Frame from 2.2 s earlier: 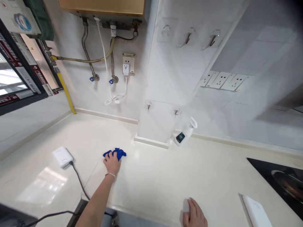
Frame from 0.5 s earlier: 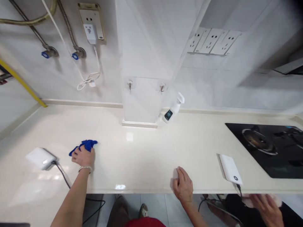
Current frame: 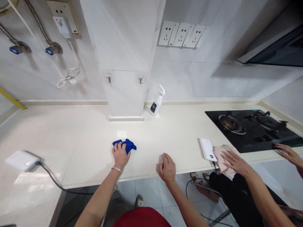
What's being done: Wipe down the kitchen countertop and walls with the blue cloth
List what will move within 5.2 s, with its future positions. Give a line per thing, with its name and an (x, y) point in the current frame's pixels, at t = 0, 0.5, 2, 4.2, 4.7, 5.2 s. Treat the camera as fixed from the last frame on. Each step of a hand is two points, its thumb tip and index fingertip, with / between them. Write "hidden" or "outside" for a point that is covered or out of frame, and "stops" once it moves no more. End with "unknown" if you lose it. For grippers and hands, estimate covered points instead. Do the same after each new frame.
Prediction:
blue cloth: (125, 146) (145, 165) (109, 167) (176, 168) (178, 168) (162, 173)
left hand: (128, 151)/(125, 145) (147, 176)/(146, 165) (114, 173)/(108, 166) unknown
right hand: (162, 163)/(162, 156) (163, 164)/(162, 155) (163, 164)/(162, 155) (178, 172)/(178, 167) (179, 172)/(179, 167) (162, 166)/(161, 163)

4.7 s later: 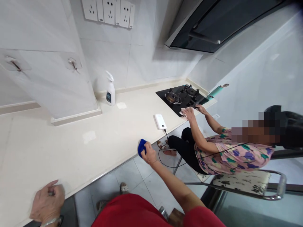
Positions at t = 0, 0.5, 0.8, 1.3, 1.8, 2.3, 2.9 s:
blue cloth: (142, 148) (128, 158) (136, 145) (98, 144) (81, 179) (122, 143) (89, 135)
left hand: (53, 186)/(53, 181) (51, 189)/(53, 183) (51, 189)/(53, 184) (51, 191)/(55, 186) (50, 193)/(54, 186) (53, 192)/(56, 186) (53, 192)/(56, 187)
right hand: (143, 150)/(143, 146) (127, 152)/(126, 150) (135, 142)/(136, 135) (92, 147)/(90, 137) (75, 190)/(70, 179) (116, 137)/(119, 131) (80, 132)/(85, 124)

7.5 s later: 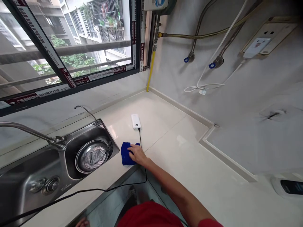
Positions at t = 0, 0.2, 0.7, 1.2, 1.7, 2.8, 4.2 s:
blue cloth: (129, 153) (131, 153) (131, 152) (124, 146) (117, 128) (105, 111) (123, 141)
right hand: (130, 149)/(127, 145) (144, 157)/(140, 152) (164, 167)/(162, 156) (165, 166)/(162, 155) (165, 167)/(163, 156) (166, 168)/(162, 157) (165, 166)/(162, 155)

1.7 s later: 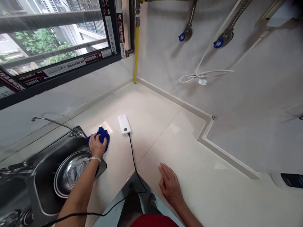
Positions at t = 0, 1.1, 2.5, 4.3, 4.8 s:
blue cloth: (100, 138) (83, 116) (109, 154) (109, 98) (117, 101)
left hand: (104, 138)/(101, 135) (88, 113)/(83, 113) (110, 158)/(112, 152) (114, 98)/(112, 96) (121, 102)/(121, 100)

